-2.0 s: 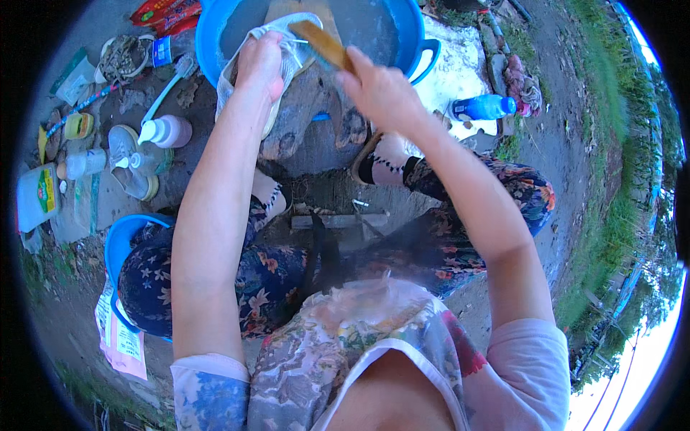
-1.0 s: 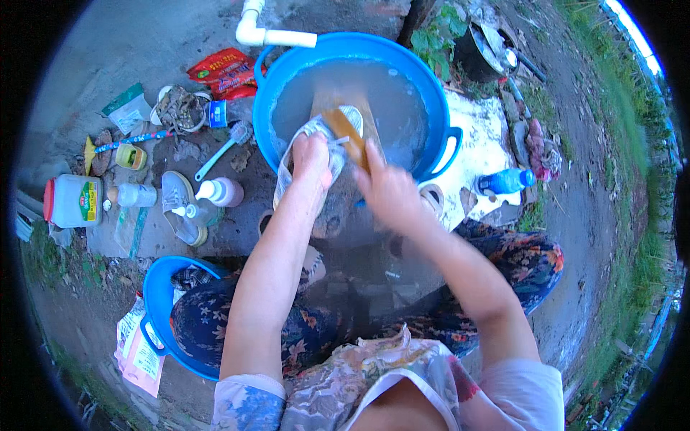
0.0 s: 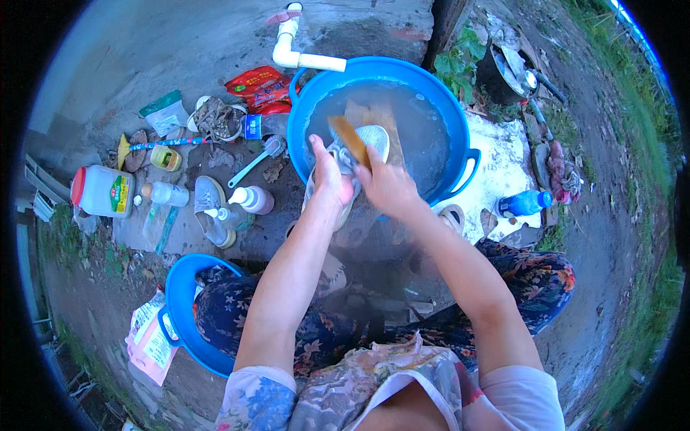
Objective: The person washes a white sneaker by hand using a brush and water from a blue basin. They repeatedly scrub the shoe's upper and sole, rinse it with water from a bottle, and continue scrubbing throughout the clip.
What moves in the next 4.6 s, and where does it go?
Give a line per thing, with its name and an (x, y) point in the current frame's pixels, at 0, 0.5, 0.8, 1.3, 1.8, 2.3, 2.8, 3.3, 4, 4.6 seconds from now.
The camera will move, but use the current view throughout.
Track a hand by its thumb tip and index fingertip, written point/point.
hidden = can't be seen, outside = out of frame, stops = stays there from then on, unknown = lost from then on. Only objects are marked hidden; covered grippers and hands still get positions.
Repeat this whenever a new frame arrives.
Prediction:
white knit sneaker: (347, 167) (333, 172) (341, 169) (346, 166) (352, 152) (329, 172) stops
wooden scrub brush with blue bristles: (351, 143) (348, 179) (348, 155) (379, 157) (394, 134) (359, 142) (339, 158) (339, 132) (337, 126) (353, 169)
left hand: (307, 137)/(344, 134) (292, 144)/(339, 140) (299, 139)/(347, 135) (308, 133)/(349, 138) (372, 152)/(370, 147) (321, 137)/(330, 133) (299, 136)/(320, 129) (286, 132)/(324, 121) (278, 130)/(323, 116) (320, 146)/(322, 137)
right hand: (359, 178)/(371, 153) (362, 207)/(373, 174) (363, 186)/(376, 160) (387, 181)/(402, 157) (397, 156)/(409, 146) (365, 180)/(381, 154) (354, 189)/(367, 156) (347, 173)/(361, 138) (345, 164)/(357, 131) (356, 193)/(365, 177)

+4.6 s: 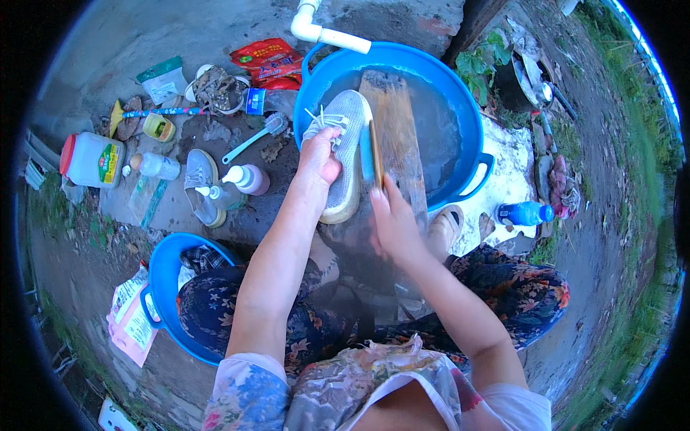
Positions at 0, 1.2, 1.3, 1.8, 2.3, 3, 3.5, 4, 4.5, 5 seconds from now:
white knit sneaker: (344, 156) (366, 157) (367, 157) (366, 157) (356, 159) (351, 159) (362, 157) (354, 158) (348, 161) (357, 158)
wooden scrub brush with blue bristles: (373, 156) (428, 140) (420, 150) (421, 124) (401, 152) (394, 148) (405, 119) (384, 156) (373, 155) (390, 124)
left hand: (338, 127)/(341, 118) (368, 146)/(374, 125) (364, 145)/(370, 124) (365, 140)/(369, 120) (359, 139)/(364, 122) (356, 138)/(361, 122) (357, 133)/(363, 122) (346, 126)/(355, 118) (333, 116)/(351, 113) (332, 111)/(356, 110)
right hand: (374, 182)/(383, 167) (435, 172)/(429, 161) (429, 175)/(426, 163) (406, 158)/(427, 147) (393, 180)/(420, 158) (390, 180)/(418, 147) (394, 153)/(419, 130) (383, 185)/(409, 153) (377, 188)/(404, 153) (384, 164)/(407, 133)

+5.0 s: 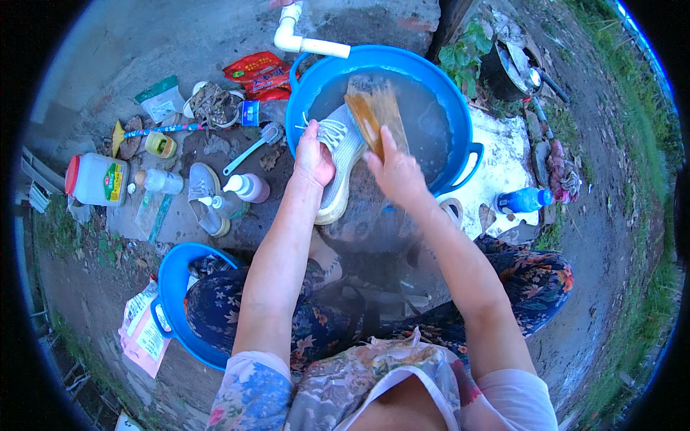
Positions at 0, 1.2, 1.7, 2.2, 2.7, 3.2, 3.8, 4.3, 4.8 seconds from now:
white knit sneaker: (341, 162) (330, 167) (328, 161) (354, 158) (328, 154) (329, 160) (334, 163) (332, 153) (328, 150)
wooden scrub brush with blue bristles: (367, 125) (338, 147) (359, 164) (394, 111) (407, 146) (370, 146) (335, 161) (392, 122) (339, 154)
left hand: (311, 120)/(334, 116) (289, 118)/(331, 112) (306, 125)/(323, 119) (348, 135)/(353, 127) (356, 159)/(353, 149) (365, 164)/(362, 150) (379, 164)/(374, 151) (371, 152)/(375, 142) (310, 128)/(353, 123)
right hand: (365, 164)/(384, 132) (351, 175)/(368, 143) (361, 182)/(366, 175) (393, 134)/(393, 134) (415, 165)/(415, 160) (379, 180)/(400, 148) (365, 193)/(368, 148) (391, 160)/(408, 130) (356, 183)/(373, 148)

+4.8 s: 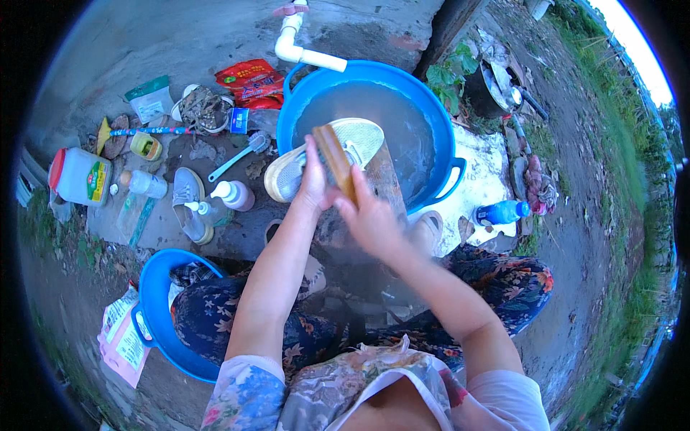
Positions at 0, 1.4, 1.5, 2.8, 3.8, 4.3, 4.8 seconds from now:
white knit sneaker: (323, 157) (318, 154) (318, 155) (324, 153) (323, 155) (343, 169) (343, 169)
wooden scrub brush with blue bristles: (335, 162) (339, 166) (343, 178) (363, 153) (367, 163) (371, 147) (372, 140)
left hand: (308, 134)/(349, 133) (279, 132)/(334, 127) (281, 131)/(334, 128) (298, 132)/(346, 127) (306, 131)/(345, 128) (343, 141)/(349, 138) (339, 140)/(342, 135)
right hand: (350, 190)/(368, 158) (349, 203)/(363, 165) (352, 210)/(367, 171) (369, 182)/(388, 154) (372, 185)/(390, 161) (376, 179)/(393, 153) (374, 172)/(390, 150)

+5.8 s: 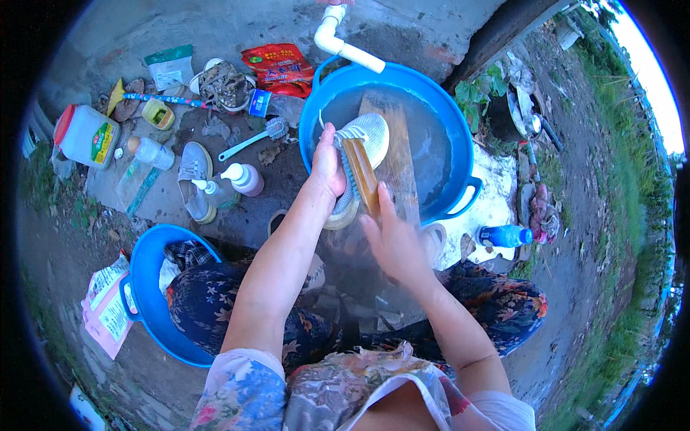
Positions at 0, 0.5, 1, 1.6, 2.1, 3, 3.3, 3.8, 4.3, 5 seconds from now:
white knit sneaker: (348, 170) (352, 170) (357, 167) (354, 164) (354, 163) (376, 153) (368, 156) (353, 156) stops
wooden scrub brush with blue bristles: (361, 177) (359, 144) (387, 130) (399, 138) (402, 129) (416, 130) (412, 145) (438, 169) (406, 183) (409, 177)
left hand: (328, 124)/(360, 127) (314, 114)/(356, 119) (322, 113)/(362, 112) (319, 116)/(357, 119) (319, 115)/(354, 119) (362, 132)/(367, 127) (362, 135)/(370, 136) (379, 161)/(387, 159) (376, 162)/(395, 168) (375, 157)/(393, 158)
right hand: (368, 202)/(389, 171) (363, 186)/(384, 156) (382, 164)/(407, 143) (395, 171)/(410, 158) (405, 158)/(406, 153) (411, 167)/(431, 148) (415, 177)/(429, 155) (438, 206)/(451, 180) (406, 210)/(426, 179) (408, 203)/(429, 181)

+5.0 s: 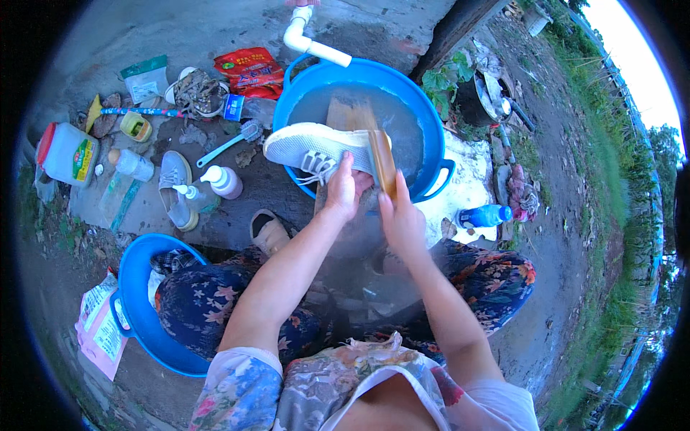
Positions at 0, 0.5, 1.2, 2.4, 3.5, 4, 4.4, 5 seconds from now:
white knit sneaker: (323, 149) (329, 148) (324, 152) (305, 148) (315, 158) (323, 158) (322, 158) (305, 161)
wooden scrub brush with blue bristles: (383, 165) (392, 144) (390, 125) (382, 143) (363, 143) (408, 158) (415, 161) (386, 124)
left hand: (349, 149)/(366, 149) (357, 141)/(373, 146) (355, 130)/(379, 136) (345, 127)/(353, 127) (374, 173)/(372, 165) (377, 173)/(376, 165) (375, 172)/(373, 162) (361, 138)/(357, 148)
right hand: (384, 190)/(403, 168) (386, 173)/(401, 158) (383, 161)/(403, 145) (390, 165)/(397, 157) (380, 173)/(386, 145) (416, 181)/(415, 151) (423, 182)/(422, 152) (400, 154)/(401, 145)

